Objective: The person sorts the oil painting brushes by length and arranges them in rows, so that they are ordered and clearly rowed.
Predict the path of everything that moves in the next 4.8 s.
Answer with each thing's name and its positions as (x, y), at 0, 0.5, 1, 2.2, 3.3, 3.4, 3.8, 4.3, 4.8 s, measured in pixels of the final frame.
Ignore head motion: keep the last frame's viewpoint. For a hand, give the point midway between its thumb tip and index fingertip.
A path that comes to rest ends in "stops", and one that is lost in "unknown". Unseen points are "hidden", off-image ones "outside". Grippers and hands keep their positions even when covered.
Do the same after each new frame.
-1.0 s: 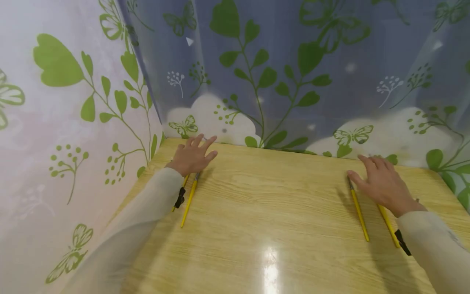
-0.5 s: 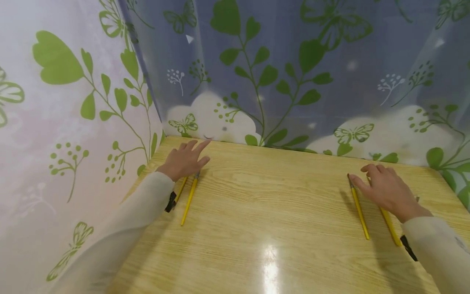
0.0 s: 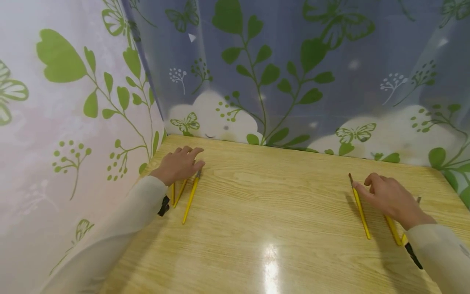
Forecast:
yellow brush with wide dark tip: (192, 194) (192, 194) (193, 193) (194, 192) (215, 184) (219, 184) (232, 181) (245, 183) (253, 185)
left hand: (205, 156) (198, 170) (194, 183) (195, 187) (215, 177) (218, 176) (230, 173) (243, 176) (250, 178)
right hand: (354, 184) (352, 194) (353, 200) stops

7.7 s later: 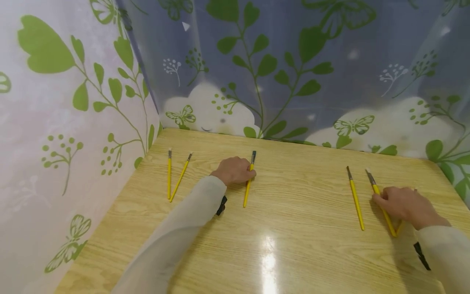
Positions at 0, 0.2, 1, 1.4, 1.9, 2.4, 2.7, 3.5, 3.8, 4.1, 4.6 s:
thick yellow brush with white tip: (381, 203) (381, 204) (362, 192) (346, 187) (322, 185) (305, 183) (294, 181) (275, 178) (271, 179) (268, 178) (265, 180)
right hand: (373, 199) (372, 198) (355, 188) (341, 184) (320, 181) (303, 180) (293, 178) (275, 175) (272, 176) (269, 175) (265, 177)

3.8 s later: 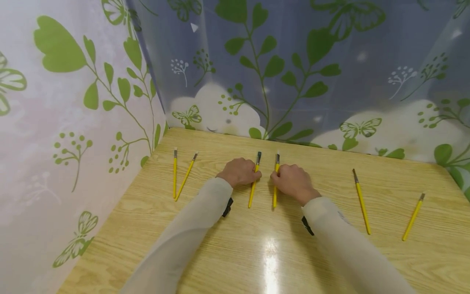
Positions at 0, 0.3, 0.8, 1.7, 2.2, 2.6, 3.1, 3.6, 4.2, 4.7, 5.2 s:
left hand: (252, 175) (252, 174) (252, 174) (252, 175) (252, 175) (253, 174) (248, 171) (215, 160) (176, 165) (170, 170) (174, 173)

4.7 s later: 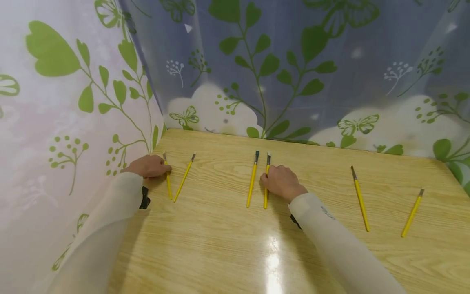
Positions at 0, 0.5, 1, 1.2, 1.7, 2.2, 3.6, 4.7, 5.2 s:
thick yellow brush with white tip: (267, 180) (267, 179) (267, 180) (267, 180) (266, 179) (265, 179) (280, 188) stops
medium yellow brush with white tip: (168, 176) (169, 175) (174, 170) (178, 169) (191, 167) (203, 168) (257, 172) (283, 183) (283, 181)
left hand: (168, 171) (172, 174) (175, 169) (180, 168) (192, 165) (204, 166) (253, 169) (279, 177) (281, 179)
right hand: (267, 177) (267, 178) (267, 177) (267, 178) (267, 178) (269, 177) (333, 178) (352, 193) (352, 193)

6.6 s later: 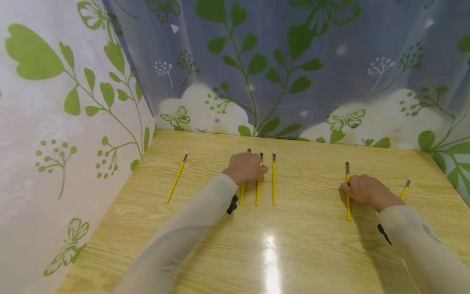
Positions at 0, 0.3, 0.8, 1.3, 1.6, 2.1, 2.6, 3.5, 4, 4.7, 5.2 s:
yellow brush with brown tip: (348, 191) (348, 192) (348, 191) (348, 191) (344, 186) (330, 179) (316, 177) (297, 174) (295, 174) (286, 176) (282, 179)
left hand: (258, 169) (245, 168) (222, 167) (200, 163) (192, 162) (185, 164) (183, 170) stops
right hand: (341, 187) (341, 187) (341, 187) (339, 186) (337, 183) (327, 176) (312, 174) (296, 171) (294, 171) (284, 172) (280, 175)

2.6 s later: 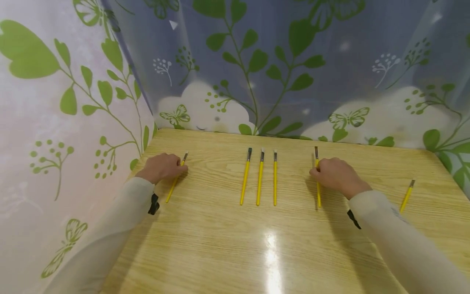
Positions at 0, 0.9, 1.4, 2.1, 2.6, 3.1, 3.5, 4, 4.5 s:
yellow brush with brown tip: (318, 177) (299, 174) (297, 174) (287, 176) (284, 179) stops
right hand: (314, 174) (297, 171) (295, 171) (285, 171) (282, 174) (282, 175) (281, 175) (282, 175) (288, 173)

